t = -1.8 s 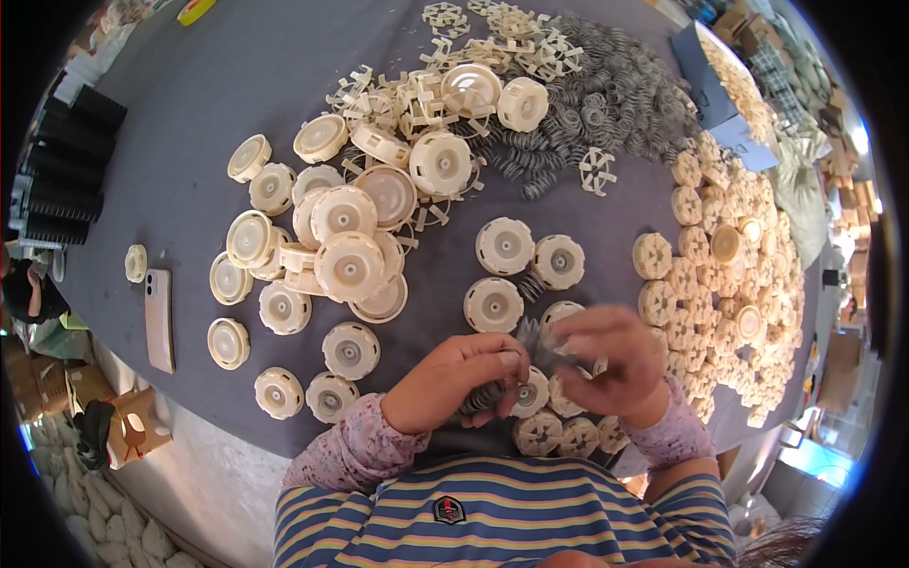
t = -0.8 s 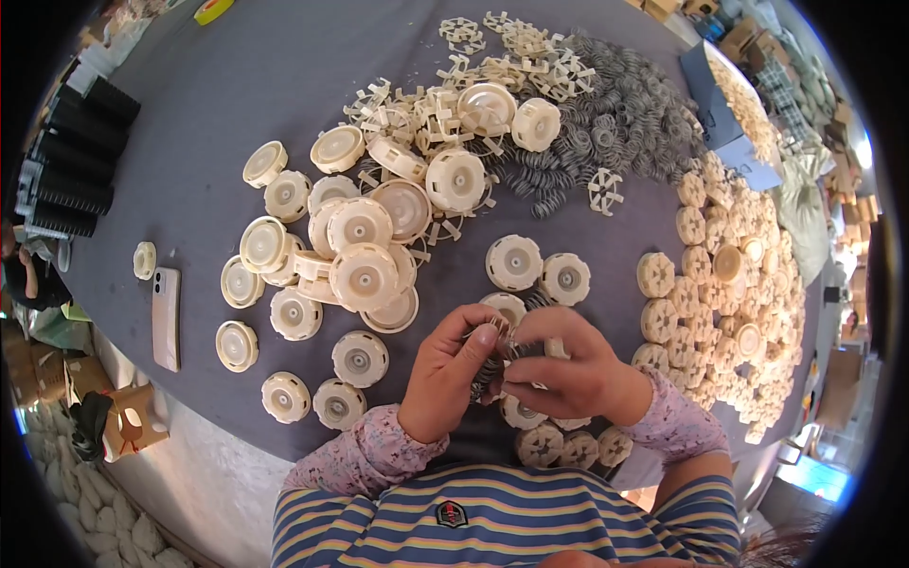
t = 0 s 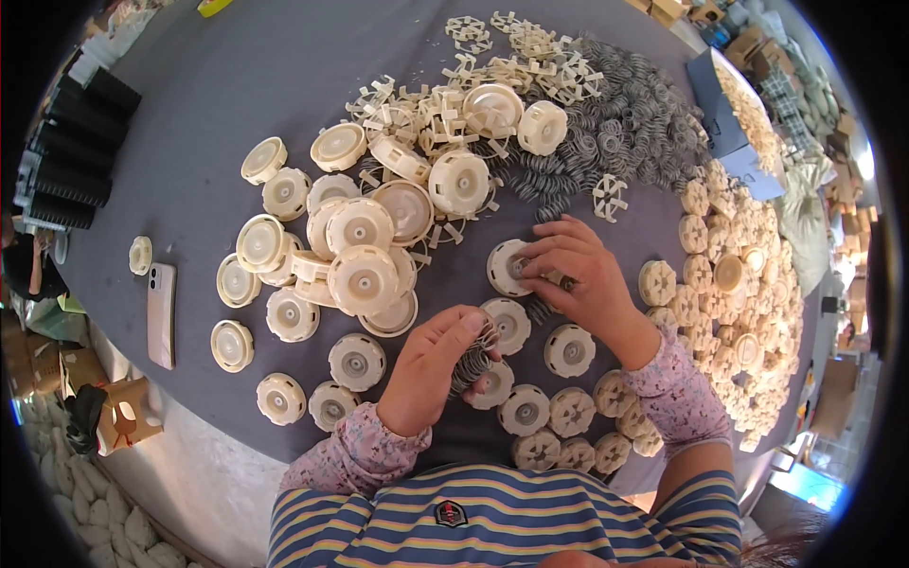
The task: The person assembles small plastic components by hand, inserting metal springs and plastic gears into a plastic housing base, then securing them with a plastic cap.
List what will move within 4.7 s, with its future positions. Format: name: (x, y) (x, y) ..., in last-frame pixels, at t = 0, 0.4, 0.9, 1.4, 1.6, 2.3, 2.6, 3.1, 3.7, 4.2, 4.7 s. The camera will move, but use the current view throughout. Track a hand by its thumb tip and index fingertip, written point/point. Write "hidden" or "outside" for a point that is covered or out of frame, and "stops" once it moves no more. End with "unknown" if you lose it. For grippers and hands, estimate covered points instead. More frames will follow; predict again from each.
bunch of metal springs: (473, 362) (480, 364) (501, 391) (495, 386) (490, 372) (437, 349) (442, 340) (492, 371) (496, 427) (504, 464) (389, 433)
cream plastic housing base: (543, 128) (548, 128) (615, 303) stops
left hand: (466, 312)/(490, 333) (485, 325)/(501, 329) (515, 361)/(531, 361) (499, 362)/(526, 342) (508, 375)/(507, 335) (433, 305)/(453, 307) (445, 324)/(465, 294) (514, 381)/(524, 343) (494, 391)/(508, 406) (488, 421)/(514, 434) (382, 406)/(391, 398)
right hand: (531, 282)/(530, 268) (540, 151)/(551, 99) (593, 336)/(594, 298) (619, 316)/(624, 306) (619, 314)/(626, 298) (537, 353)/(538, 340) (509, 345)/(511, 329) (526, 374)/(515, 344) (529, 451)/(521, 439) (522, 469)/(519, 452) (497, 395)/(501, 386)

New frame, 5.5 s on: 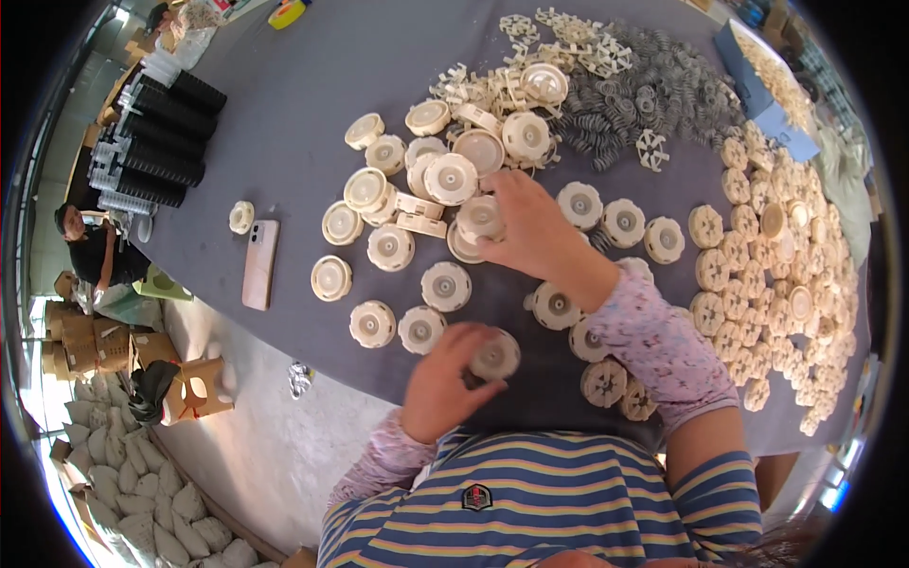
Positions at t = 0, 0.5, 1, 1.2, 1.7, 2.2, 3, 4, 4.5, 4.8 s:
bunch of metal springs: (470, 375) (451, 360) (486, 354) (504, 327) (529, 337) (518, 336) hidden (537, 396) (526, 399) (489, 396)
cream plastic housing base: (493, 355) (522, 382) stops
cream plastic housing base: (481, 220) (509, 316) (509, 316) (509, 316) (509, 316) (509, 316) (518, 322) stops
cream plastic housing base: (466, 243) (474, 241) (521, 269) stops
left hand: (496, 380)/(493, 328) (486, 364)/(475, 330) (484, 314)/(488, 305) (479, 292)/(497, 286) (545, 352)/(541, 316) (521, 341)/(527, 324) (518, 336)/(521, 312) (534, 384)/(546, 343) (523, 411)/(524, 378) (515, 396)/(514, 363)
right hand: (485, 240)/(488, 194) (496, 258)/(484, 240) (517, 258)/(511, 238) (516, 338)/(508, 309) (560, 345)/(556, 313) (565, 313)/(556, 285) (610, 331)/(610, 319) (548, 409)/(545, 385) (551, 406)/(552, 389) (593, 389)/(594, 375)

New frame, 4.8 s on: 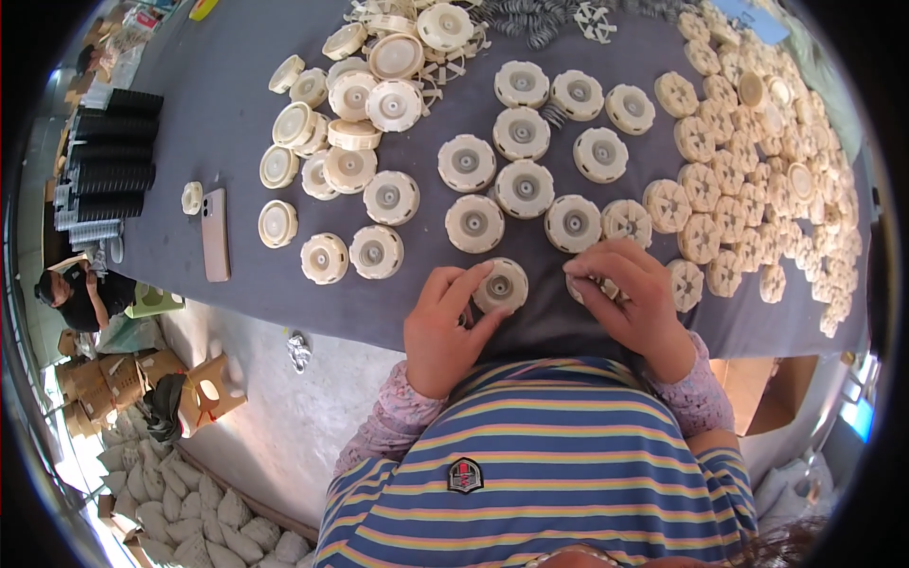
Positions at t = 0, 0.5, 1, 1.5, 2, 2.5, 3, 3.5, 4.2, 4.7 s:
bunch of metal springs: (467, 314) hidden hidden hidden hidden hidden (409, 332) (531, 347) (530, 353) (537, 345)
cream plastic housing base: (393, 105) (398, 106) (550, 308) (545, 295) stops
cream plastic housing base: (354, 135) (365, 138) (422, 300) (434, 275) (410, 255) (415, 224) (407, 268) (420, 272) stops
left hand: (498, 310)/(487, 271) (370, 154)/(361, 127) (432, 329)/(429, 304) (445, 305)/(427, 275) (449, 279)/(415, 255) (444, 221)/(413, 251) (398, 281)/(422, 302) (519, 360)/(521, 294) (528, 354)/(538, 333) (522, 340)/(532, 330)
right hand: (583, 285)/(580, 267) (420, 135)/(406, 99) (578, 324)/(536, 268) (572, 325)/(561, 277) (584, 321)/(586, 309) (595, 326)/(596, 315) (583, 340)/(585, 328) (536, 367)/(532, 339) (549, 372)/(545, 362) (563, 340)/(560, 332)

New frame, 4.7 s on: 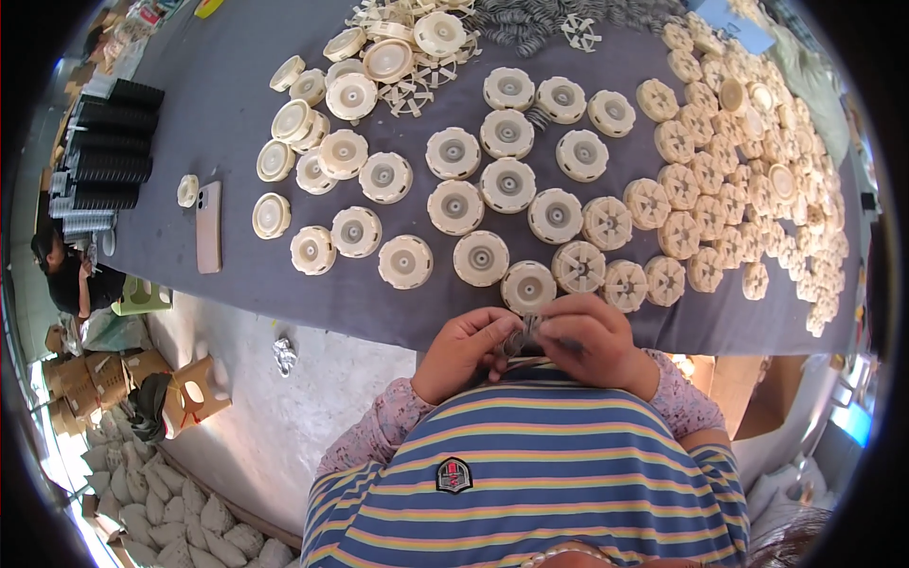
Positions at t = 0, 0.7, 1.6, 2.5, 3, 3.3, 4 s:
bunch of metal springs: (520, 335) (496, 330) (428, 328) (408, 331) (398, 333) (377, 306) hidden
cream plastic housing base: (342, 153) (342, 153) (342, 153) (380, 244) (362, 272) (366, 270) (337, 254)
left hand: (506, 331)/(515, 322) (492, 331)/(495, 313) (411, 320)/(428, 306) (382, 278)/(382, 261) (384, 329)/(390, 316) (369, 304)/(372, 289) (391, 283)/(343, 252)
right hand: (545, 330)/(542, 320) (541, 310)/(543, 294) (437, 277)/(428, 251) (401, 265)/(367, 215) (375, 292)/(344, 281) (377, 307)/(359, 296) (410, 135)/(429, 113)

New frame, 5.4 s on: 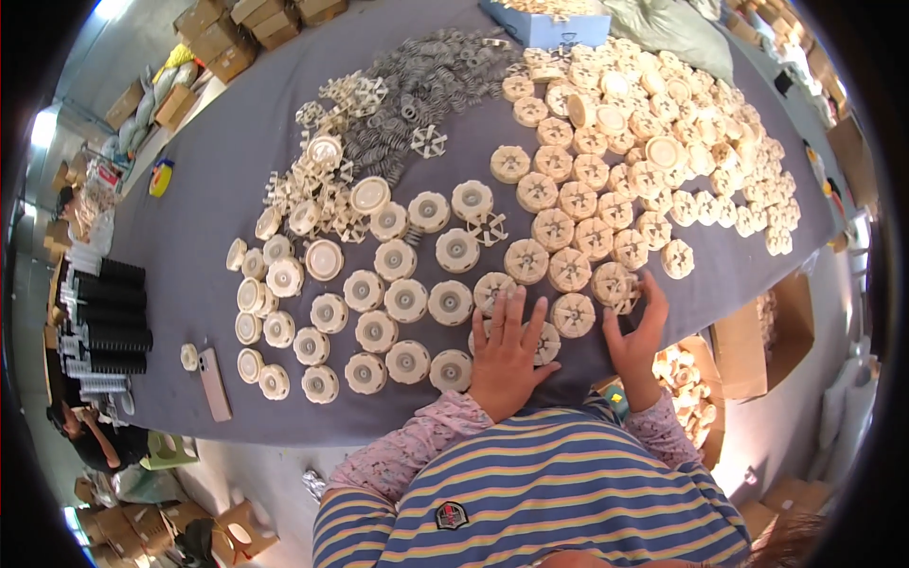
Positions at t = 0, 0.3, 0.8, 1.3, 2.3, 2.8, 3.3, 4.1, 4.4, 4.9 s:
cream plastic housing base: (472, 200) (472, 200) (472, 200) (475, 202) (514, 312) (529, 334) (530, 332) (546, 347) stops
spoked plastic cap: (487, 227) (487, 227) (487, 227) (507, 264) (540, 331) (553, 348) (585, 347) (586, 347) (548, 347) (547, 346)
spoked plastic cap: (625, 294) (637, 257) (666, 229) (510, 245) (573, 250) (592, 298) stops
capped plastic housing: (496, 294) (507, 264) (504, 237) hidden hidden hidden hidden hidden hidden hidden
capped plastic housing: (486, 338) (510, 308) (545, 243) hidden hidden hidden hidden hidden hidden hidden
capped plastic housing: (538, 342) (565, 309) (597, 246) hidden hidden hidden hidden hidden hidden hidden
capped plastic housing: (572, 314) (600, 306) (629, 263) stops
left hand: (554, 365)/(541, 299) (586, 329)/(562, 266) (615, 264)/(587, 204) (468, 228)/(477, 181) (525, 312)/(517, 288) (552, 345)/(533, 304) (538, 361)/(524, 315) (537, 369)/(538, 331) (541, 365)/(535, 329) (539, 359)/(535, 329)
right hand: (610, 312)/(644, 273) (627, 269)/(659, 234) (653, 234)/(685, 212) (501, 278)/(510, 232) (566, 270)/(566, 220) (563, 361)/(569, 309) (578, 377)/(586, 343) (591, 373)/(590, 322) (561, 375)/(552, 330) (554, 377)/(554, 332)

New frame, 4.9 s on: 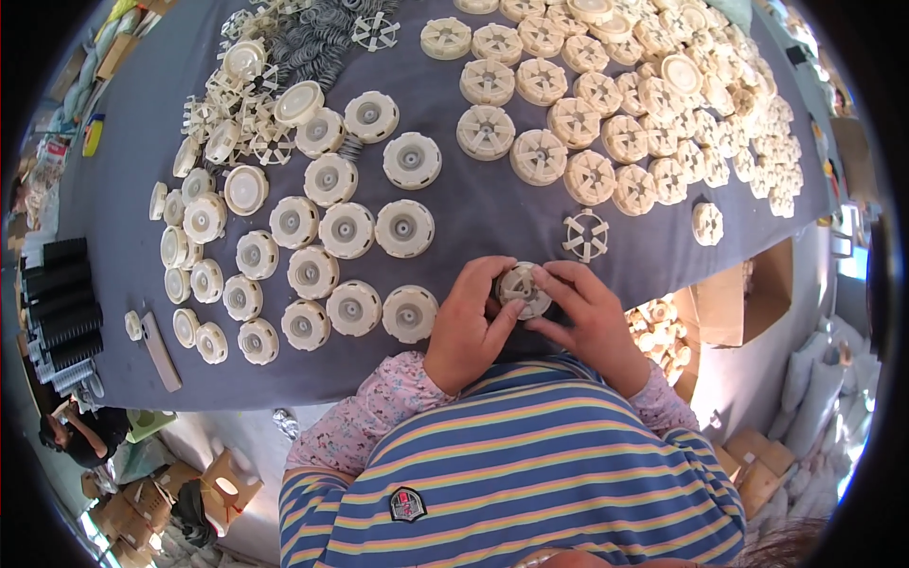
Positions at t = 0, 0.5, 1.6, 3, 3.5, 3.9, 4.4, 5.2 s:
cream plastic housing base: (523, 291) (528, 294) (516, 346) (561, 191) stops
cream plastic housing base: (409, 314) (409, 314) (409, 314) (474, 288) (494, 279) (502, 274) (487, 268) (479, 272)
spoked plastic cap: (525, 290) (529, 291) (515, 348) (561, 190) stops
spoked plastic cap: (585, 234) (585, 234) (585, 234) (575, 255) hidden hidden hidden hidden
spoked plastic cap: (375, 30) (375, 30) (375, 30) (375, 30) (375, 30) (402, 60) (516, 250) (523, 246)
left hand: (516, 304)/(511, 266) (510, 306)/(507, 272) (509, 371)/(524, 295) (488, 318)/(482, 265) (501, 312)/(501, 261) (504, 314)/(503, 262) (498, 298)/(493, 246) (485, 309)/(465, 242)
right hand: (533, 325)/(535, 272) (527, 326)/(540, 265) (522, 392)/(520, 308) (578, 277)/(566, 211) (432, 2)/outside (446, 78)/(431, 55) (539, 298)/(527, 229) (539, 282)/(536, 214)

